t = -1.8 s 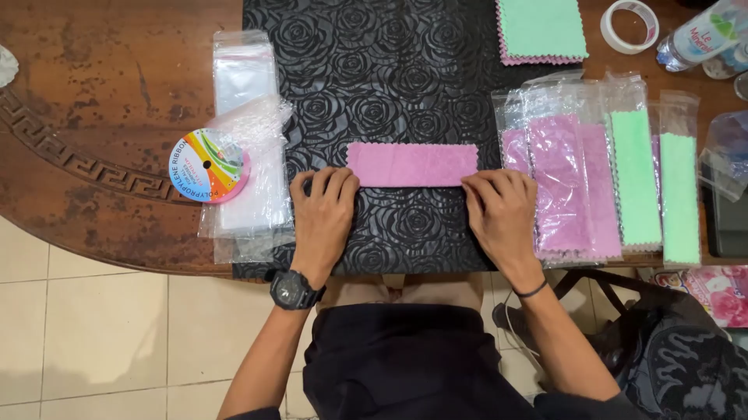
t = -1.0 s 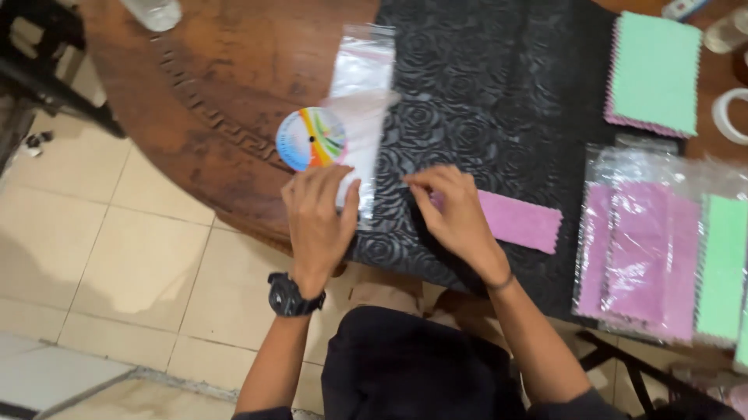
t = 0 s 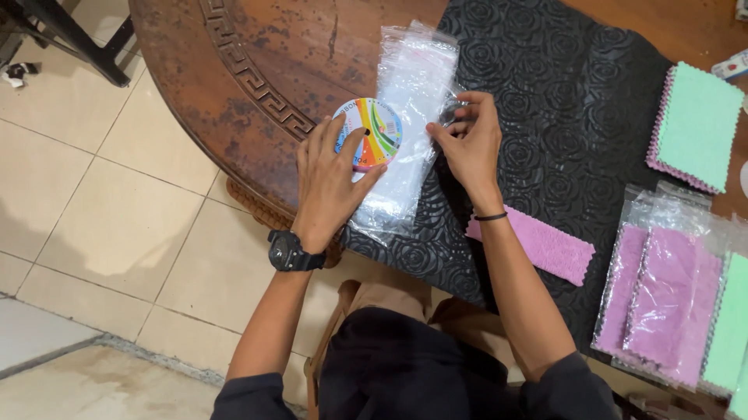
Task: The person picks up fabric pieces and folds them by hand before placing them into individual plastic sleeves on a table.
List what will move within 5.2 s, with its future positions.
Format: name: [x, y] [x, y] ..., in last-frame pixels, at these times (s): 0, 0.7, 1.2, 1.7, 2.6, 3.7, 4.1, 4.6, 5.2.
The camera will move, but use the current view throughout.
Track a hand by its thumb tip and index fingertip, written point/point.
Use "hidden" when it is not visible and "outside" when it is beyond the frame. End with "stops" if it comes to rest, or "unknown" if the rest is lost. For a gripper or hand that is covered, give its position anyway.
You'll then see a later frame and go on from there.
pink cloth with zigzag edges: [532, 243] [532, 243] [532, 243] [532, 243] [529, 237] [542, 246] [606, 263] [598, 277] [589, 277]
clear plastic sleeve: [421, 157] [422, 154] [464, 169] [475, 214] [462, 246] [464, 251] [502, 254] [507, 272] [511, 277]
left hand: [384, 169]/[363, 133] [388, 165]/[365, 132] [398, 167]/[379, 132] [504, 197]/[489, 180] [466, 212]/[466, 212] [472, 218]/[473, 212] [523, 236]/[518, 226] [537, 274]/[538, 245] [534, 284]/[541, 255]
right hand: [432, 127]/[460, 99] [438, 131]/[472, 101] [499, 153]/[500, 134] [493, 221]/[492, 197] [504, 229]/[508, 204] [506, 235]/[504, 230] [581, 244]/[574, 233] [581, 258]/[560, 252] [562, 275]/[551, 266]

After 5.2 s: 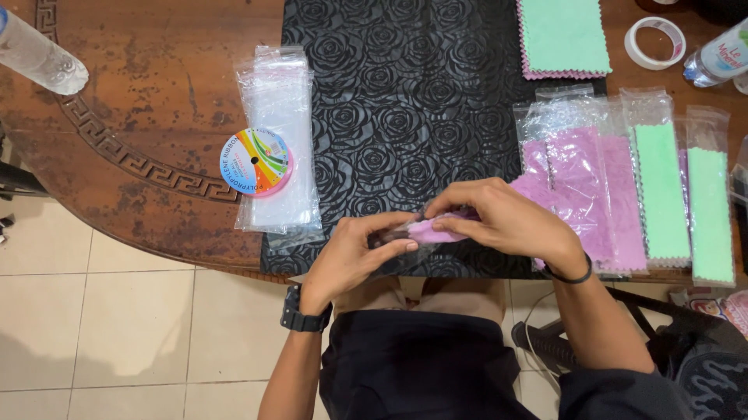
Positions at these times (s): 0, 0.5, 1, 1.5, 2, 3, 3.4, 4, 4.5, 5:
pink cloth with zigzag edges: [479, 213] [480, 200] [452, 208] [451, 180] [474, 162] [489, 170] [477, 186] [448, 215] [463, 207] [529, 134]
clear plastic sleeve: [395, 245] [396, 248] [388, 247] [375, 242] [390, 239] [440, 221] [450, 215] [450, 211] [468, 194] [529, 130]
left hand: [415, 244]/[418, 213] [416, 244]/[419, 213] [414, 231]/[414, 211] [414, 225]/[418, 203] [430, 231]/[425, 195] [472, 192]/[472, 176] [477, 191]/[478, 171] [481, 183]/[481, 163] [478, 170]/[476, 128] [467, 162]/[465, 123]
right hand: [436, 225]/[428, 220] [436, 222]/[440, 208] [451, 205]/[453, 198] [475, 171]/[488, 170] [486, 171]/[520, 134] [498, 159]/[511, 160] [510, 160]/[514, 156] [505, 167]/[497, 166] [528, 151]/[512, 145] [591, 128]/[563, 127]

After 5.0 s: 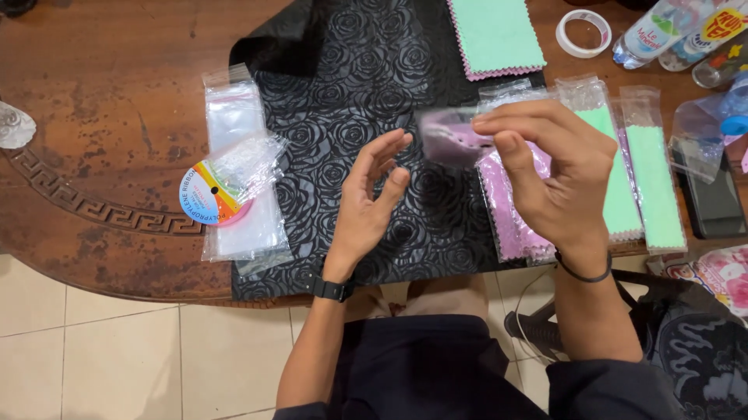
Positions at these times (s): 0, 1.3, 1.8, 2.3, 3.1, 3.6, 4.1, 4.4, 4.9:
pink cloth with zigzag edges: [456, 138] [591, 182] [588, 189] [578, 178] stops
clear plastic sleeve: [453, 134] [588, 168] [586, 178] [575, 167] stops
green cloth with gray underside: [496, 28] [496, 28] [496, 28] [496, 28] [492, 19] [491, 19] [493, 0] outside [432, 110]
left hand: [404, 170]/[402, 133] [585, 118]/[559, 92] [598, 170]/[596, 142] [532, 152]/[525, 125] [406, 139]/[386, 116] [404, 140]/[386, 117] [403, 140]/[386, 115] [403, 142]/[386, 116] [361, 103]/[389, 107]
right hand: [499, 128]/[480, 128] [618, 237]/[633, 222] [617, 229]/[626, 220] [625, 223]/[636, 211] [477, 75]/[476, 60] [485, 54]/[481, 53] [524, 2]/outside outside [475, 22]/[467, 21]

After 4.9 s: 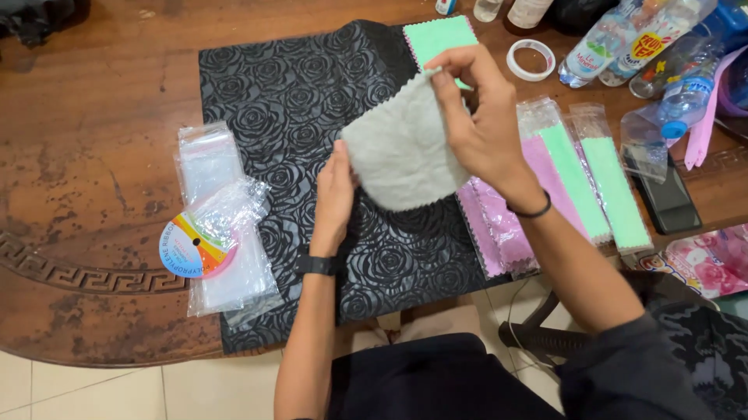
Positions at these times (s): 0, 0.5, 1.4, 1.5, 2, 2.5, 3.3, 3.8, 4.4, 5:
green cloth with gray underside: [407, 146] [392, 228] [384, 230] [383, 230] [381, 231] [384, 230] [379, 217] [381, 211] stops
left hand: [338, 145]/[365, 144] [333, 199]/[337, 204] [378, 233]/[369, 203] [379, 236]/[364, 205] [371, 249]/[340, 218] [354, 281]/[351, 272] [343, 225]/[330, 212] [322, 205]/[322, 206] [325, 201]/[312, 187] [401, 245]/[356, 200]
right hand: [439, 70]/[431, 70] [442, 175]/[436, 164] [382, 235]/[370, 207] [382, 239]/[375, 205] [401, 240]/[412, 199] [435, 260]/[433, 257] [437, 212]/[432, 206] [429, 186]/[424, 176] [420, 192]/[412, 179] [378, 240]/[383, 197]

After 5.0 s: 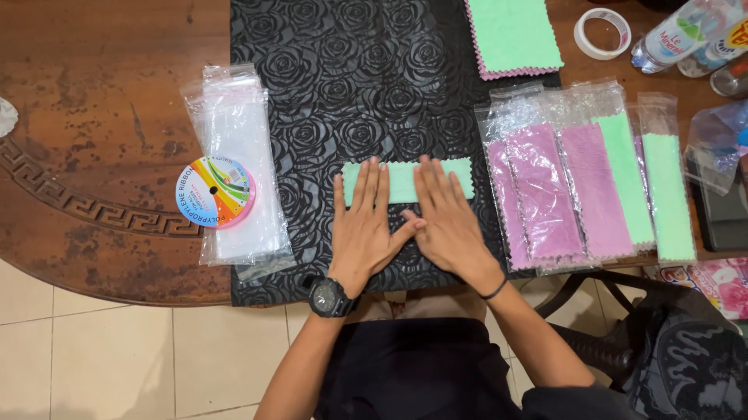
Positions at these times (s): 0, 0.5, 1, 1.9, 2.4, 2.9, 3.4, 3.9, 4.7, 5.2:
green cloth with gray underside: [406, 181] [407, 183] [413, 200] [401, 212] [401, 212] [401, 212] [401, 212] [401, 212] [412, 206] [410, 208]
clear plastic sleeve: hidden hidden hidden hidden hidden [247, 164] [288, 148] [365, 172] [329, 234] [325, 247]
left hand: [427, 223]/[385, 168] [374, 208]/[361, 179] [374, 222]/[373, 220] [210, 227]/[161, 194] [227, 223]/[177, 175] [229, 221]/[180, 182] [230, 217]/[179, 182] [251, 185]/[200, 156] [318, 197]/[325, 197] [311, 207]/[318, 206]
right hand: [402, 213]/[414, 169] [448, 210]/[444, 183] [458, 214]/[458, 211] [286, 193]/[266, 192] [244, 141]/[225, 107] [262, 147]/[272, 103] [302, 125]/[336, 85] [393, 135]/[388, 125] [373, 200]/[368, 185] [374, 209]/[364, 197]

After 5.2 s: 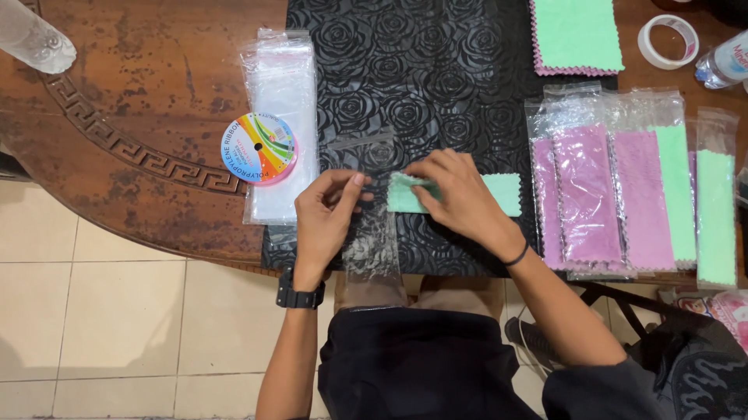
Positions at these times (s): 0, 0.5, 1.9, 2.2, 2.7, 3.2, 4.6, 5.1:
green cloth with gray underside: [453, 194] [460, 200] [501, 194] [496, 186] [485, 177] [453, 191] [464, 160] [439, 188]
clear plastic sleeve: [368, 219] [364, 220] [383, 229] [385, 232] [385, 235] [381, 227] [394, 232] [405, 228]
left hand: [361, 177]/[366, 178] [356, 179]/[360, 176] [417, 224]/[418, 192] [419, 227]/[423, 195] [426, 230]/[428, 198] [411, 211]/[414, 194] [421, 206]/[423, 185] [432, 198]/[431, 176]
right hand: [417, 190]/[408, 177] [408, 211]/[401, 202] [450, 194]/[434, 185] [449, 207]/[439, 205] [440, 209]/[442, 199] [460, 189]/[461, 184] [468, 167]/[481, 136] [459, 171]/[460, 157]

